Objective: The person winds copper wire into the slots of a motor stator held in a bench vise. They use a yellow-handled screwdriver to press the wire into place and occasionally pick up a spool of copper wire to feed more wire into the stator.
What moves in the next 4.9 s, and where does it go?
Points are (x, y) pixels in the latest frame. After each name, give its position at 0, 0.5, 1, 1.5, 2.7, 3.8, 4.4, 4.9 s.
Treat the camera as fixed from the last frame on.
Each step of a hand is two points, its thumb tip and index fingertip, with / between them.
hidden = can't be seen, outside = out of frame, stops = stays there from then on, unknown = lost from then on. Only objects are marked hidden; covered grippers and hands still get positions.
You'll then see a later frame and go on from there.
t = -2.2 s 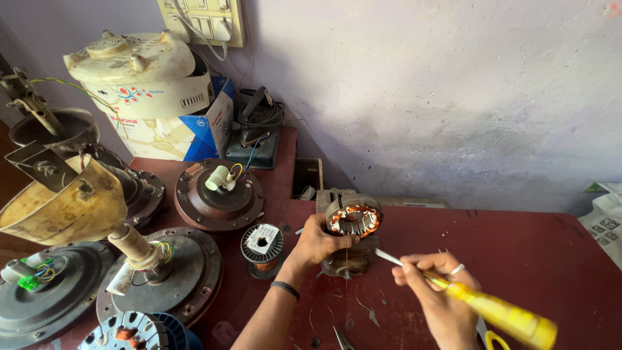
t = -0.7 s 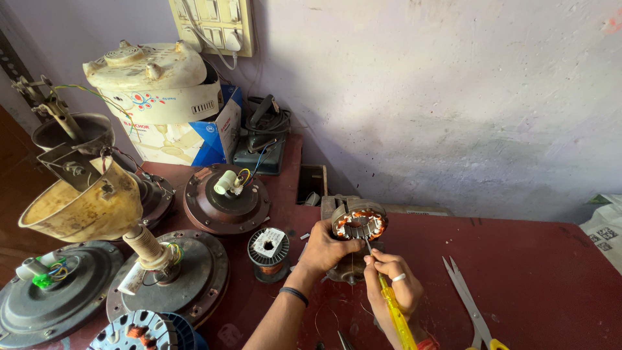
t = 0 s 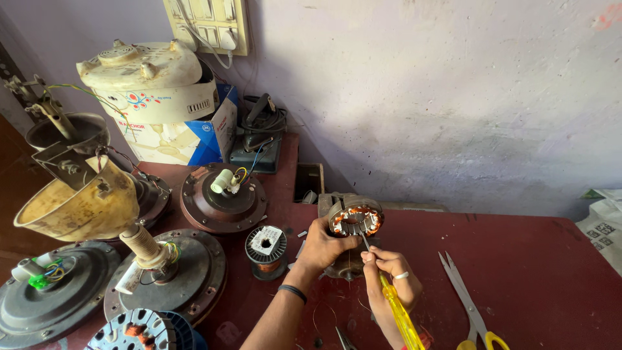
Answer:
yellow-handled screwdriver: (393, 297) (389, 300) (383, 287) (414, 285) (398, 308) stops
thin copper wire strand: (349, 289) (349, 289) (349, 289) (349, 289) (345, 302) (343, 293) (343, 293) hidden
left hand: (359, 241)/(358, 223) (359, 242)/(358, 225) (361, 241)/(361, 224) (366, 251)/(348, 215) outside/(347, 349) (355, 243)/(347, 219) (350, 241)/(347, 223) (337, 275)/(321, 253)
right hand: (369, 255)/(376, 263) (366, 257)/(373, 265) (365, 248)/(374, 257) (406, 293)/(415, 287) (354, 247)/(353, 227) (358, 243)/(352, 219) (357, 243)/(351, 221) (372, 252)/(386, 231)

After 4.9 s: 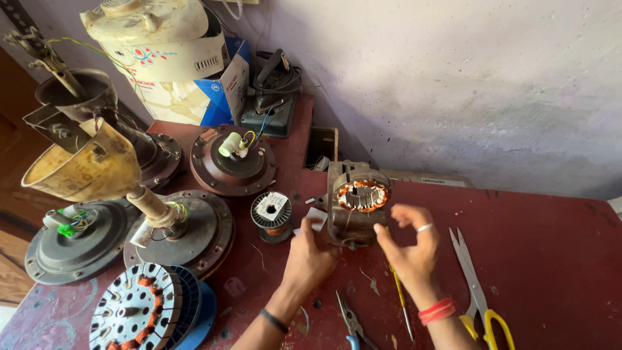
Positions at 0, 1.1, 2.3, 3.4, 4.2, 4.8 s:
thin copper wire strand: hidden (341, 244) (308, 271) (303, 264) (302, 264) (297, 266)
left hand: (338, 245)/(323, 222) (335, 230)/(340, 244) (350, 208)/(364, 217) (354, 215)/(364, 231) (355, 219)/(364, 235) (350, 228)/(356, 244)
right hand: (374, 225)/(391, 204) (354, 234)/(358, 228) (384, 212)/(365, 199) (367, 213)/(360, 195) (364, 217)/(360, 197) (360, 218)/(357, 197)

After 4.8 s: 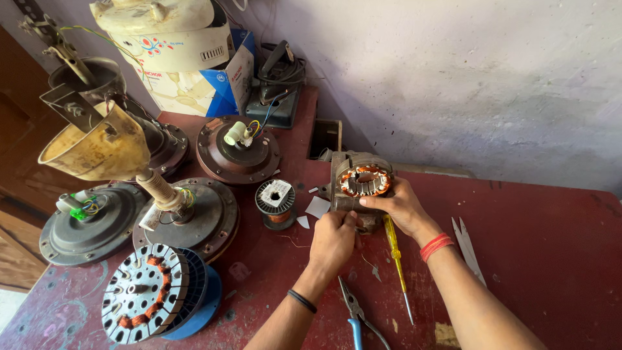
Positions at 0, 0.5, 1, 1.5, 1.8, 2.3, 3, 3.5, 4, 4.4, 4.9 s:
thin copper wire strand: (301, 246) (349, 216) (346, 246) (343, 281) (342, 290) (362, 241) (319, 240) (292, 239) (291, 240) (290, 241) (302, 243)
left hand: (353, 211)/(360, 227) (353, 217)/(359, 233) (339, 270)/(335, 290) (353, 248)/(331, 248) (362, 252)/(359, 262) (361, 271)/(354, 280) (361, 196)/(367, 216) (357, 190)/(366, 207) (360, 201)/(372, 222) (361, 207)/(370, 223) (359, 201)/(367, 226)
right hand: (364, 202)/(361, 182) (362, 203)/(359, 182) (363, 203)/(359, 183) (361, 205)/(358, 185) (383, 213)/(398, 186) (363, 219)/(364, 212) (387, 199)/(399, 183) (381, 195)/(369, 184) (370, 200)/(362, 180) stops

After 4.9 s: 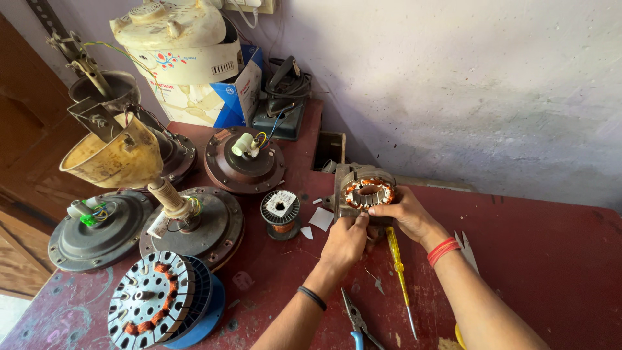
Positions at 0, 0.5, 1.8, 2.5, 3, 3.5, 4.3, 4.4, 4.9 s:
thin copper wire strand: (306, 253) (310, 255) (359, 225) (353, 261) (353, 261) (353, 261) (366, 225) (364, 227) (354, 251)
left hand: (363, 212)/(371, 237) (361, 214)/(367, 235) (357, 239)/(348, 243) (365, 210)/(363, 182) (367, 207)/(363, 184) (371, 207)/(364, 183) (366, 237)/(346, 223) (370, 238)/(360, 234) (353, 269)/(353, 275)
right hand: (372, 211)/(364, 193) (371, 215)/(364, 191) (371, 216)/(367, 194) (372, 214)/(370, 199) (377, 212)/(373, 201) (379, 206)/(376, 205) (375, 209)/(372, 199) stops

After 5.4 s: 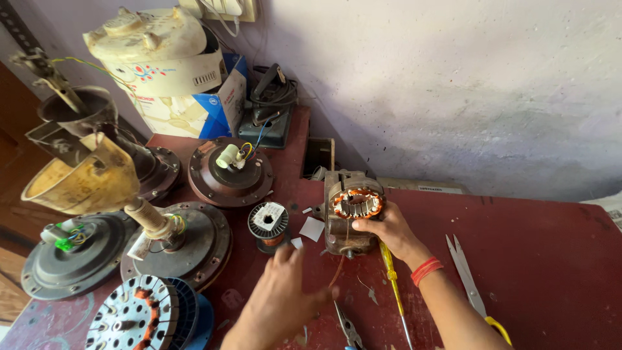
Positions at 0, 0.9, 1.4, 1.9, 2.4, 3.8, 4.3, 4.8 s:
thin copper wire strand: (341, 264) (341, 264) (341, 264) (343, 276) (345, 237) (290, 260) (291, 260) (352, 224)
left hand: (331, 296)/(297, 249) (350, 212)/(345, 194) (352, 218)/(342, 187) (348, 258)/(335, 265) (341, 265)/(341, 266) (355, 219)/(354, 246) (352, 219)/(348, 232) (351, 229)/(345, 254)
right hand: (355, 226)/(351, 205) (362, 211)/(356, 189) (363, 212)/(357, 201) (390, 207)/(395, 205) (350, 240)/(344, 231) (374, 229)/(377, 191) (371, 227)/(363, 209) (362, 223)/(362, 211)

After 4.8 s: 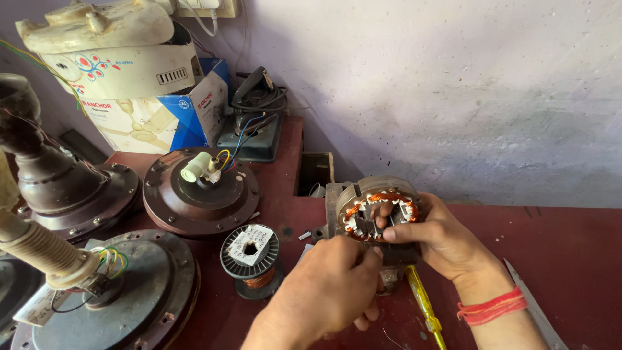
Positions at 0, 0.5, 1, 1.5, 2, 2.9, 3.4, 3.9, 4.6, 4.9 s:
thin copper wire strand: (375, 241) (374, 233) (371, 248) (370, 246) (284, 303) (286, 305) (358, 273) stops
left hand: (375, 249)/(369, 291) (385, 227)/(396, 269) (384, 257)/(374, 308) (386, 285)/(373, 281) (382, 263)/(369, 264) (378, 258)/(373, 267) (329, 213)/(344, 191) (340, 241)/(367, 216) (356, 238)/(371, 219) (353, 237)/(365, 228)
right hand: (388, 238)/(386, 220) (393, 232)/(382, 216) (378, 239)/(372, 213) (381, 230)/(371, 207) (377, 237)/(371, 212) (401, 237)/(385, 176) (390, 253)/(386, 228) (382, 247)/(378, 226) (376, 242)/(371, 229) (381, 244)/(379, 233)

